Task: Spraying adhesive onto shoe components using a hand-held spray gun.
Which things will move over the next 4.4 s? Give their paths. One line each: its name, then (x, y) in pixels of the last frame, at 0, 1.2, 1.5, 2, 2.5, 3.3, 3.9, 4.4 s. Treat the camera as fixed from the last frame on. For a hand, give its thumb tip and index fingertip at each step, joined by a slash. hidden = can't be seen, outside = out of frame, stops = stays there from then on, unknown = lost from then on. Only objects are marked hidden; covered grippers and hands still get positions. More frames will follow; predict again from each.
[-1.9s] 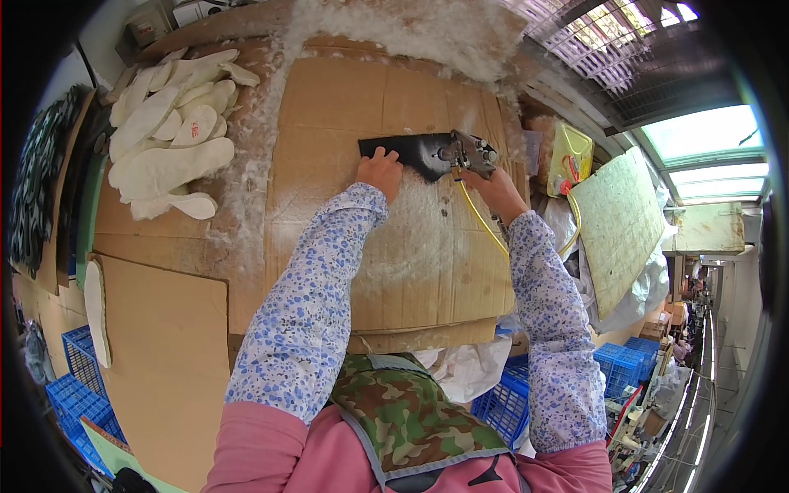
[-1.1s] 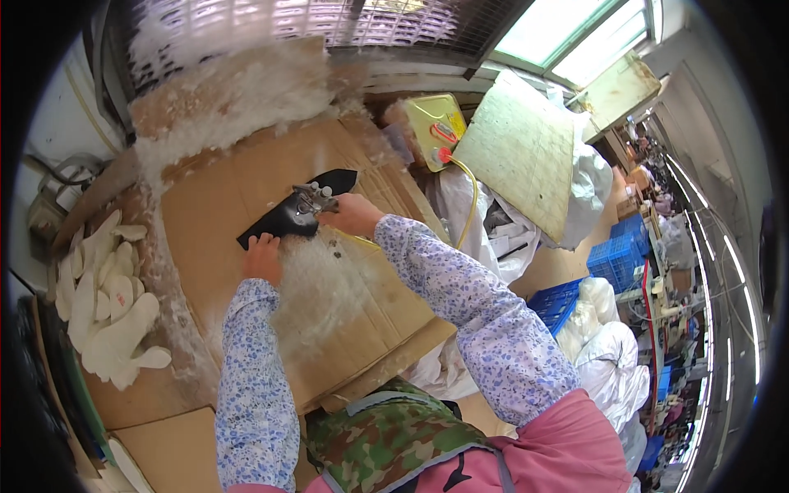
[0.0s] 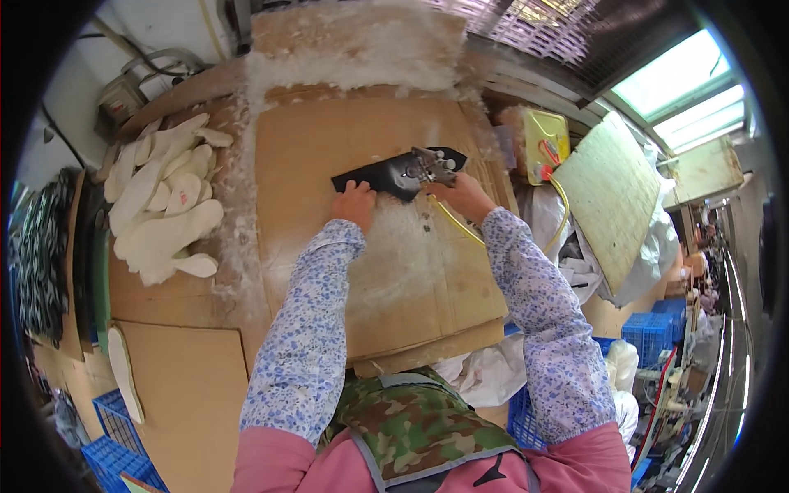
metal spray gun: (433, 166) (439, 165) (467, 157) (463, 156) (466, 156) (575, 249) (523, 293) (511, 280)
yellow adhesive hose: (566, 207) (566, 207) (566, 207) (566, 207) (566, 207) (566, 207) (566, 207) (554, 220)
left hand: (364, 204)/(370, 196) (366, 203)/(368, 200) (364, 204)/(371, 194) (365, 203)/(369, 198) (366, 203)/(368, 198) (532, 336)/(541, 322) (544, 345)/(540, 328) (546, 336)/(542, 315)
right hand: (427, 188)/(437, 192) (432, 186)/(443, 190) (459, 177)/(466, 183) (457, 176)/(465, 183) (460, 174)/(467, 181) (559, 272)/(552, 265) (560, 271)/(557, 257) (556, 195)/(557, 183)

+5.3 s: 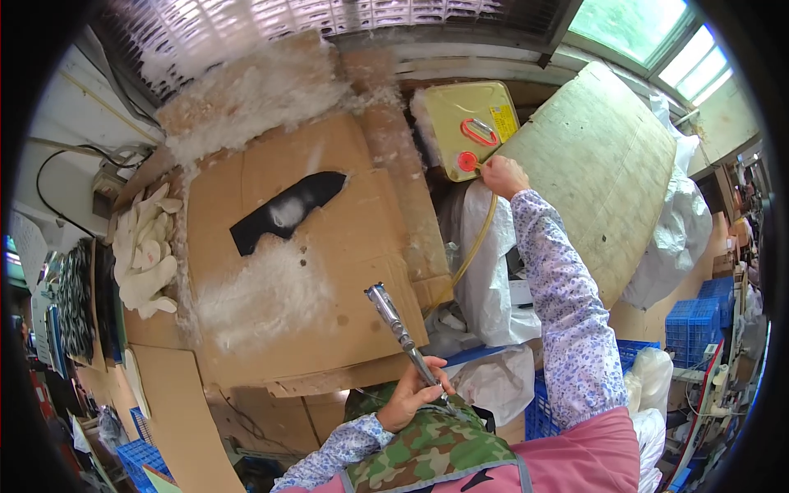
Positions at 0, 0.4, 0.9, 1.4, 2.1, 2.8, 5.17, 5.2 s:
metal spray gun: (385, 310) (390, 308) (388, 314) (386, 314) (335, 313) (216, 300) (241, 353) (240, 352)
small round metal cup: hidden hidden hidden hidden hidden (99, 289) (223, 344) (222, 343)
yellow adhesive hose: (488, 219) (483, 215) (488, 209) (479, 205) (466, 225) stops
right hand: (484, 168)/(484, 168) (468, 161)/(475, 163) (472, 162)/(479, 163) (468, 161)/(478, 162) (397, 375)/(378, 346) (224, 344)/(234, 341) (259, 385)/(263, 374) (258, 385)/(262, 373)

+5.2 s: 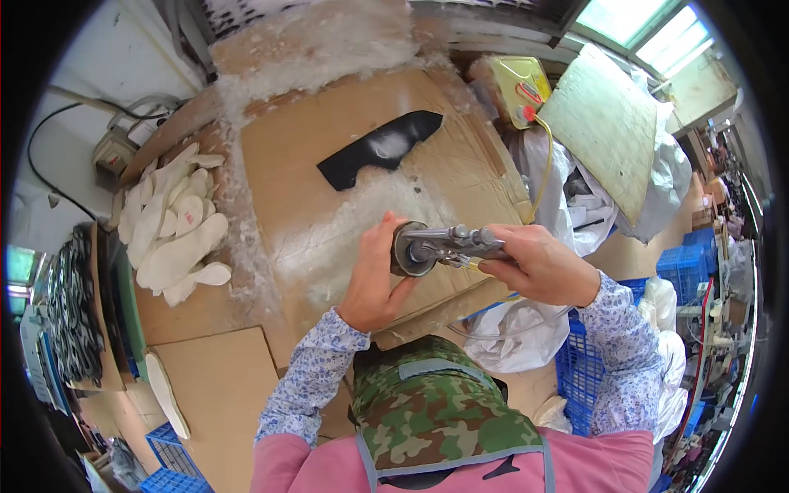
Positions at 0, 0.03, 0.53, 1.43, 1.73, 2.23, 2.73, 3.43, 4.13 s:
metal spray gun: (456, 243) (454, 242) (464, 231) (515, 164) (510, 162) (454, 196) (484, 174) (495, 139) (437, 116)
small round metal cup: (411, 249) (409, 248) (414, 232) (426, 208) (415, 214) (398, 230) (399, 216) (404, 186) (152, 291)
left hand: (412, 274)/(400, 217) (410, 273)/(398, 217) (409, 260)/(399, 190) (447, 235)/(397, 159) (440, 237)/(386, 166) (417, 255)/(369, 193) (420, 242)/(360, 184) (421, 212)/(363, 158) (165, 293)/(130, 292)
right hand: (489, 270)/(496, 252) (489, 269)/(494, 252) (492, 257)/(493, 239) (543, 192)/(522, 189) (535, 187)/(520, 191) (483, 228)/(475, 222) (506, 215)/(495, 211) (511, 174)/(499, 174) (447, 133)/(452, 137)

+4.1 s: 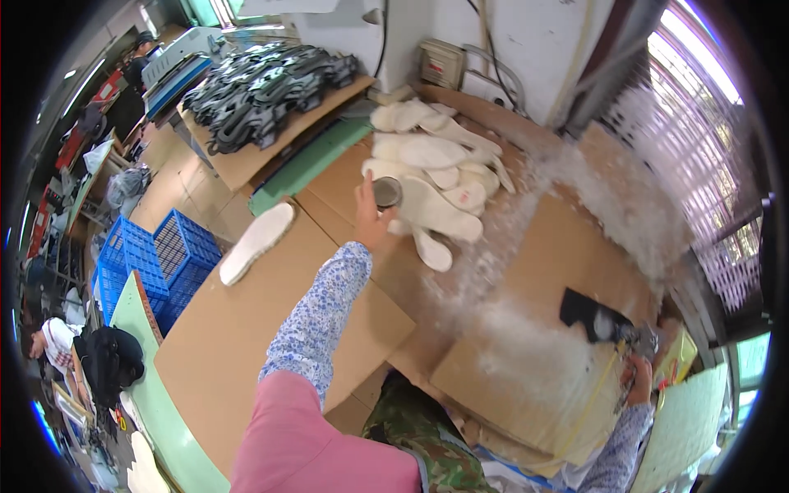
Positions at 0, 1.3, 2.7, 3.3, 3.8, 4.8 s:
metal spray gun: (641, 343) (647, 344) (603, 322) (641, 344) stops
small round metal cup: (386, 194) hidden (383, 140) stops
left hand: (396, 211)/(373, 169) (383, 161)/(389, 138) (558, 310)/(575, 302) unknown
right hand: (634, 359)/(633, 362) (631, 357)/(632, 364) (596, 337)/(597, 339) (627, 355)/(627, 355) stops

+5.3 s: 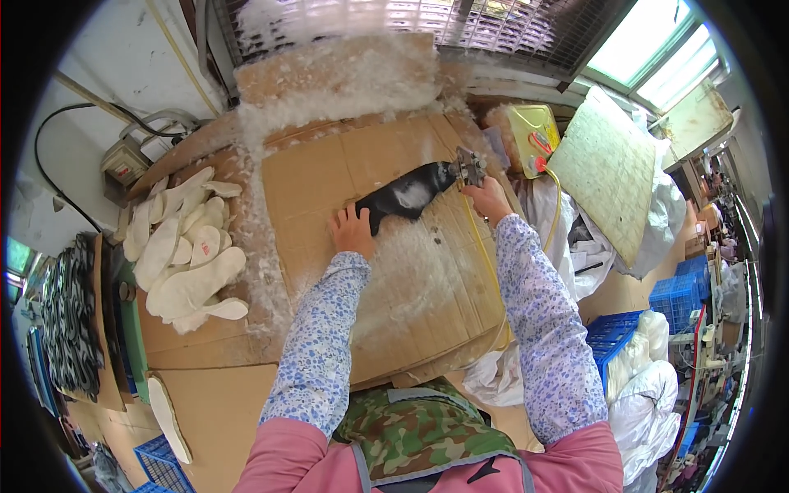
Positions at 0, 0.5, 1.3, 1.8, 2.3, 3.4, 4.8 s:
metal spray gun: (469, 168) (464, 169) (472, 169) (475, 171) (462, 174) (419, 194) (443, 182)
right hand: (464, 190)/(467, 189) (460, 191)/(464, 193) (469, 192)/(472, 190) (472, 192)/(476, 189) (460, 199)/(463, 194) (421, 216)/(426, 208) (440, 205)/(444, 203)

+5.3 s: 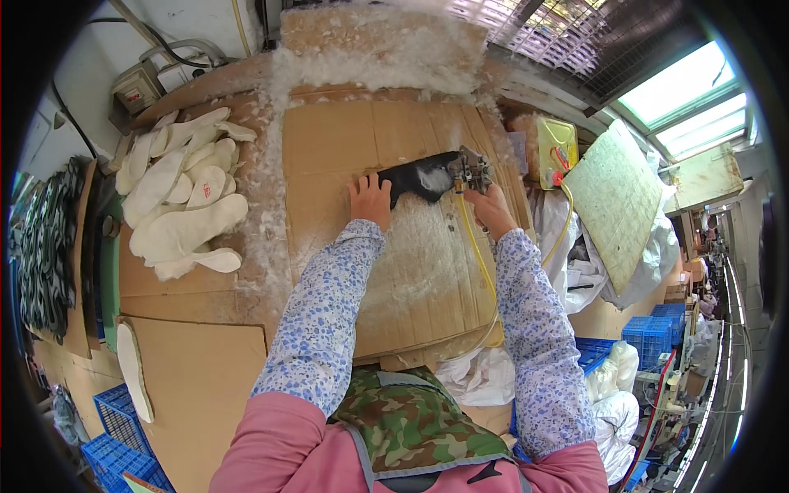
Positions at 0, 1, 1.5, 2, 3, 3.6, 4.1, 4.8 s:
metal spray gun: (472, 171) (522, 195) (518, 193) (475, 174) (486, 145) (512, 197) (580, 222) (473, 183)
black shoe upper piece: (419, 176) (448, 154) (434, 156) (425, 165) (422, 162) (424, 169) (428, 187) (420, 186)
left hand: (378, 202)/(385, 185) (392, 149)/(387, 142) (387, 176)/(395, 168) (384, 207)/(402, 199) (377, 205)/(399, 189) (384, 194)/(391, 177) (378, 188)/(388, 175) (391, 205)/(408, 184)
right hand: (464, 192)/(468, 190) (510, 212)/(513, 216) (509, 212)/(507, 216) (466, 197)/(470, 200) (483, 174)/(489, 174) (504, 223)/(503, 224) (581, 238)/(579, 229) (473, 201)/(475, 199)

